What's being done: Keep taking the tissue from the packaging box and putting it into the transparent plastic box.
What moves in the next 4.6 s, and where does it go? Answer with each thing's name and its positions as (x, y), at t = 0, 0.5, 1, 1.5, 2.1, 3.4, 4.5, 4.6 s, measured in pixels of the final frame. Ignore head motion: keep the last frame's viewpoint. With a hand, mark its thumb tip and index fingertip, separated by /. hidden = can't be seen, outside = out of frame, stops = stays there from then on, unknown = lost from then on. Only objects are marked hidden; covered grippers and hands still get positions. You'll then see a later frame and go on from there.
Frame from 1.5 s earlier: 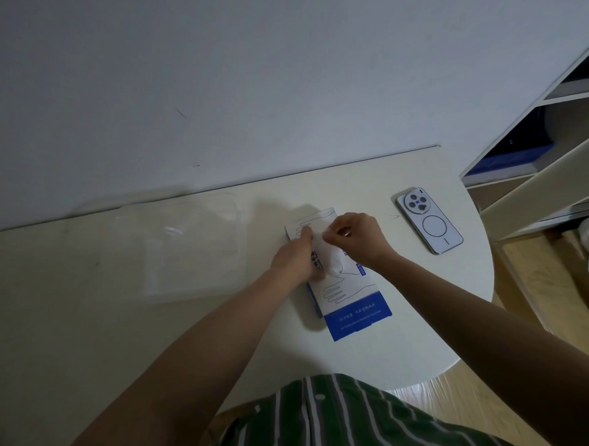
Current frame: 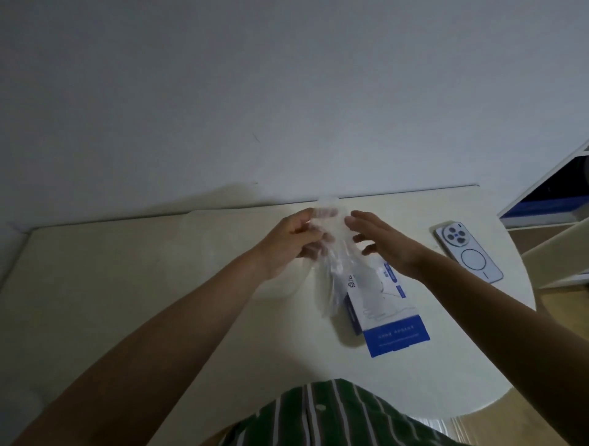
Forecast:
thin translucent plastic glove: (337, 257) (278, 261) (259, 272) (258, 271) (250, 260) (249, 262) hidden hidden
thin translucent plastic glove: hidden hidden hidden (364, 258) (364, 258) (364, 258) (380, 252) (380, 253)
left hand: (322, 231)/(335, 216) (245, 222)/(256, 236) (228, 211)/(242, 239) (223, 235)/(228, 241) (237, 262)/(234, 253) (233, 295)/(229, 251) (371, 287)/(357, 255) (371, 287)/(357, 254)
right hand: (345, 223)/(342, 219) (294, 223)/(296, 222) (256, 241)/(264, 239) (239, 256)/(232, 245) (252, 273)/(242, 256) (252, 286)/(259, 286) (390, 232)/(387, 244) (375, 255)/(383, 263)

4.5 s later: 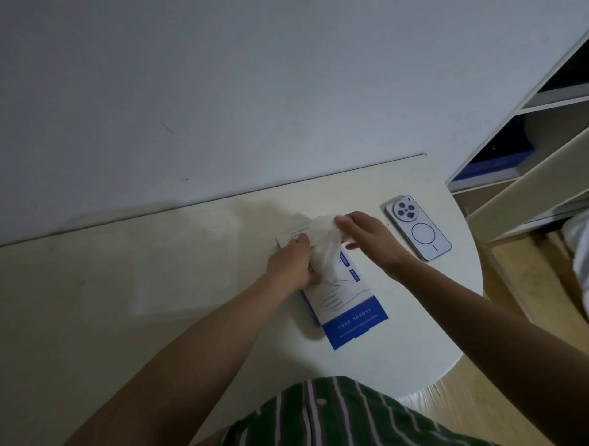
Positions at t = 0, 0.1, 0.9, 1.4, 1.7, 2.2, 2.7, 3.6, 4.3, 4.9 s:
thin translucent plastic glove: (325, 245) (327, 244) (319, 254) (215, 258) (175, 287) (159, 282) (179, 278) (185, 268) (178, 275) (176, 278)
left hand: (323, 279)/(307, 246) (323, 279)/(307, 245) (295, 208)/(300, 223) (200, 234)/(192, 238) (165, 241)/(174, 249) (150, 249)/(127, 263) (133, 244)/(138, 246) (186, 300)/(172, 268) (185, 309)/(173, 266) (171, 270)/(169, 264)
right hand: (333, 221)/(334, 233) (321, 248)/(333, 253) (309, 210)/(303, 229) (255, 222)/(246, 230) (204, 237)/(198, 251) (189, 237)/(190, 240) (196, 232)/(195, 215) (196, 303)/(197, 277) (186, 272)/(187, 266) (180, 245)/(176, 249)

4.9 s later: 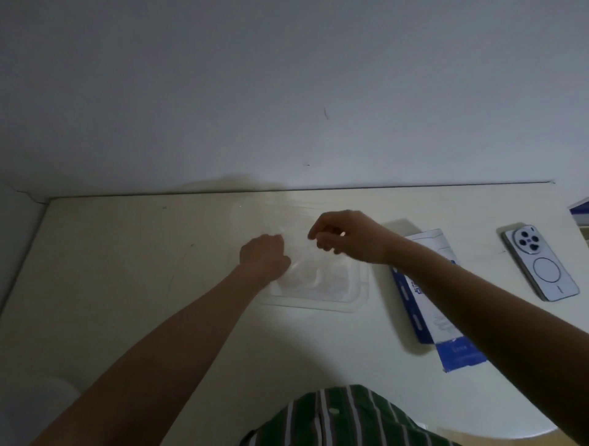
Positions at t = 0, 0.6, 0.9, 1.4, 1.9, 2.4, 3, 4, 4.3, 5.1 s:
thin translucent plastic glove: (444, 280) (446, 284) (458, 280) (506, 264) (473, 295) (383, 269) (318, 286) (313, 266) (306, 257) (307, 267)
left hand: (285, 253)/(279, 245) (425, 274)/(425, 256) (431, 295)/(418, 255) (430, 295)/(417, 253) (455, 259)/(443, 263) (364, 246)/(377, 240) (302, 213)/(295, 205) (278, 224)/(274, 227) (268, 239)/(267, 226) (296, 295)/(284, 248)
right hand: (319, 234)/(311, 236) (435, 272)/(438, 270) (454, 254)/(453, 259) (515, 227)/(499, 243) (443, 258)/(441, 252) (390, 239)/(374, 245) (332, 267)/(309, 251) (311, 248)/(296, 247) (300, 278)/(284, 262) (294, 258)/(290, 257)

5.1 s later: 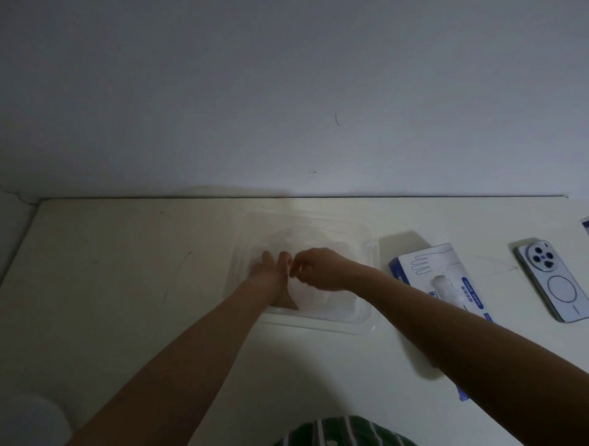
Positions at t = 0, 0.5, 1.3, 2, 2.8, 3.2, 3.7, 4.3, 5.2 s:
thin translucent plastic glove: (446, 290) (446, 290) (446, 290) (455, 289) (479, 280) (455, 281) (354, 265) (299, 268) (310, 269)
left hand: (298, 310)/(286, 259) (298, 309)/(285, 257) (367, 227)/(367, 229) (449, 313)/(434, 272) (435, 252)/(450, 265) (435, 236)/(433, 244) (316, 238)/(310, 238) (266, 249)/(264, 248) (295, 309)/(289, 249)
right hand: (298, 271)/(293, 269) (312, 280)/(312, 283) (430, 255)/(425, 255) (473, 276)/(472, 281) (521, 267)/(494, 281) (500, 237)/(450, 256) (392, 238)/(385, 230) (308, 289)/(294, 276) (311, 301)/(309, 301)

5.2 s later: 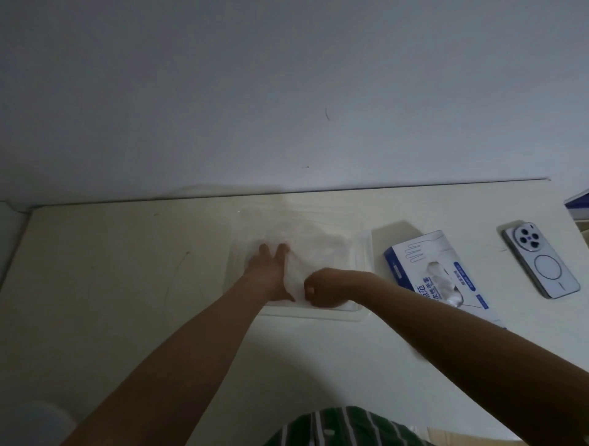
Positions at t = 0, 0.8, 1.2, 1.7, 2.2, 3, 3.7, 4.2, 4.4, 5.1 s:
thin translucent plastic glove: (444, 282) (444, 282) (445, 283) (446, 284) (461, 291) (493, 292) (409, 280) (339, 278) (321, 271) (298, 267)
left hand: (296, 302)/(286, 244) (291, 299)/(280, 236) (294, 268)/(279, 233) (434, 253)/(430, 240) (443, 312)/(431, 265) (431, 260)/(436, 268) (377, 243)/(387, 233) (301, 220)/(293, 238) (286, 220)/(279, 238) (269, 243)/(261, 235)
right hand: (310, 293)/(309, 293) (321, 290)/(326, 292) (326, 239)/(311, 241) (443, 284)/(442, 271) (463, 267)/(457, 270) (517, 257)/(487, 262) (397, 248)/(382, 266) (320, 257)/(338, 212) (339, 240)/(332, 225) (305, 274)/(291, 254)

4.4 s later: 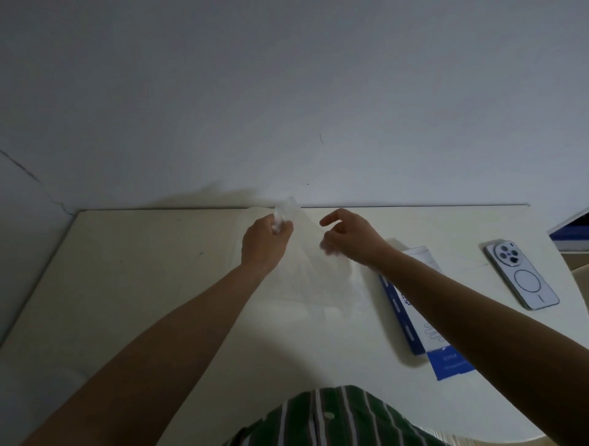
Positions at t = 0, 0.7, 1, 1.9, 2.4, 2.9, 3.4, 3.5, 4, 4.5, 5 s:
thin translucent plastic glove: (311, 262) (294, 263) (301, 266) (298, 268) (297, 264) hidden hidden hidden hidden hidden hidden
thin translucent plastic glove: hidden hidden (425, 289) (425, 289) (425, 289) (425, 289) (417, 293) (418, 291) (434, 270) (441, 275) (384, 260)
left hand: (285, 220)/(278, 235) (271, 242)/(264, 237) (282, 254)/(293, 242) (286, 295)/(277, 249) (285, 295)/(276, 252) (322, 226)/(319, 229) (413, 294)/(409, 268) (412, 300)/(409, 265) (416, 309)/(407, 266) (424, 248)/(430, 249) (347, 217)/(346, 226)
right hand: (327, 236)/(323, 225) (301, 273)/(290, 256) (300, 287)/(287, 256) (314, 268)/(323, 252) (309, 281)/(313, 287) (397, 254)/(397, 254) (422, 281)/(421, 286) (424, 275)/(422, 279) (467, 250)/(453, 261) (468, 259)/(467, 272) (402, 228)/(391, 225)

